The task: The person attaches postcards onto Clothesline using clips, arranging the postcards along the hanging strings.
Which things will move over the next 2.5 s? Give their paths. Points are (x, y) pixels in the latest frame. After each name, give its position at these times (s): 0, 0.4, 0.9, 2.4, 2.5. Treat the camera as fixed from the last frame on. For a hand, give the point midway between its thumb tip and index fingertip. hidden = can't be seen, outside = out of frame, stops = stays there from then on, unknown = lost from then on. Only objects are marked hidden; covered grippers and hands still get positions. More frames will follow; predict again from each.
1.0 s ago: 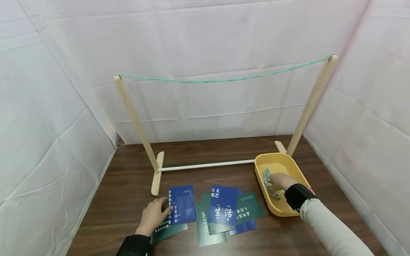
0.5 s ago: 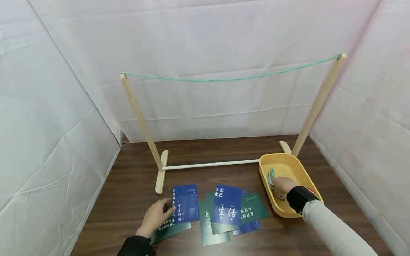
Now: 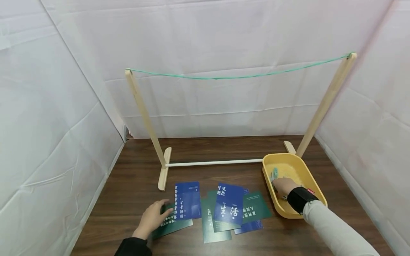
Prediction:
left hand: (174, 202) (174, 203) (174, 209) (169, 212) unknown
right hand: (277, 191) (278, 191) (280, 191) (266, 180) (265, 180)

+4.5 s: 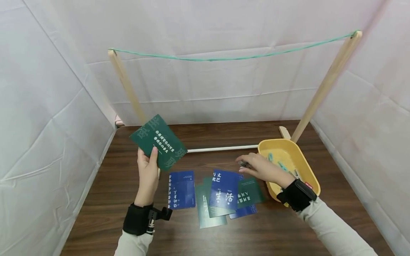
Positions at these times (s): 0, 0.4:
green postcard with white text: (158, 142) (160, 131)
gray clothespin: (244, 165) (227, 145)
right hand: (237, 164) (226, 147)

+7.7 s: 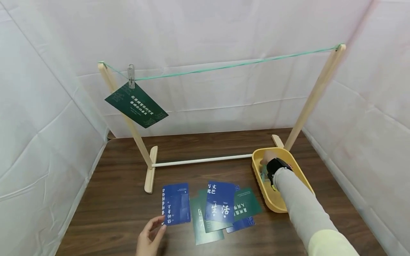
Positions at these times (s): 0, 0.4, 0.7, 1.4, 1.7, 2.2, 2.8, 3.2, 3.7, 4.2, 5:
blue postcard with white text: (176, 203) (176, 203) (176, 203) (176, 203) (176, 203) (176, 203) (177, 205) (176, 205) (176, 204) (172, 196) (182, 172)
teal clothespin: hidden hidden hidden (270, 170) (272, 167) (259, 157) (247, 164) (250, 168) (255, 165) (249, 157) (245, 156)
left hand: (168, 217) (170, 218) (173, 216) (179, 203) (180, 192) (177, 186) (176, 190) (175, 192) (175, 191) (169, 181) (178, 164)
right hand: (264, 162) (264, 166) (264, 165) (271, 169) (271, 166) (256, 159) (247, 162) (247, 166) (249, 155) (246, 156) (243, 153)

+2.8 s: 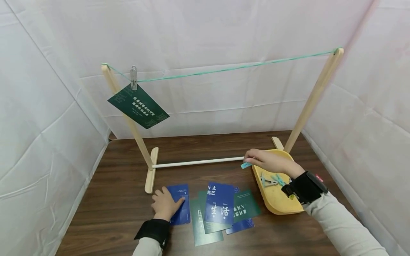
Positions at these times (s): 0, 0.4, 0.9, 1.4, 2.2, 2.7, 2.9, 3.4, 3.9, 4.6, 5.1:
blue postcard with white text: (177, 205) (176, 205) (176, 204) (172, 196) (182, 172) (193, 173) (198, 181) (202, 195) (201, 189) (198, 176) (195, 183)
teal clothespin: (247, 164) (249, 168) (254, 165) (248, 158) (245, 156) (234, 162) (230, 163) (227, 179) (235, 172) (238, 170) (237, 167)
left hand: (176, 191) (175, 193) (175, 191) (169, 182) (178, 165) (191, 166) (198, 172) (206, 179) (195, 177) (189, 163) (180, 163)
right hand: (246, 163) (246, 167) (248, 156) (245, 157) (243, 153) (232, 159) (229, 160) (224, 177) (232, 169) (234, 167) (235, 166)

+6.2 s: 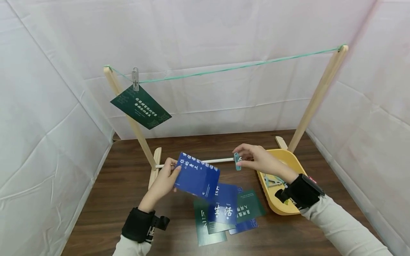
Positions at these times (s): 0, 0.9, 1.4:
blue postcard with white text: (197, 177) (191, 151) (185, 127)
teal clothespin: (237, 161) (235, 152) (212, 112)
left hand: (182, 164) (176, 154) (171, 131)
right hand: (236, 157) (233, 150) (213, 113)

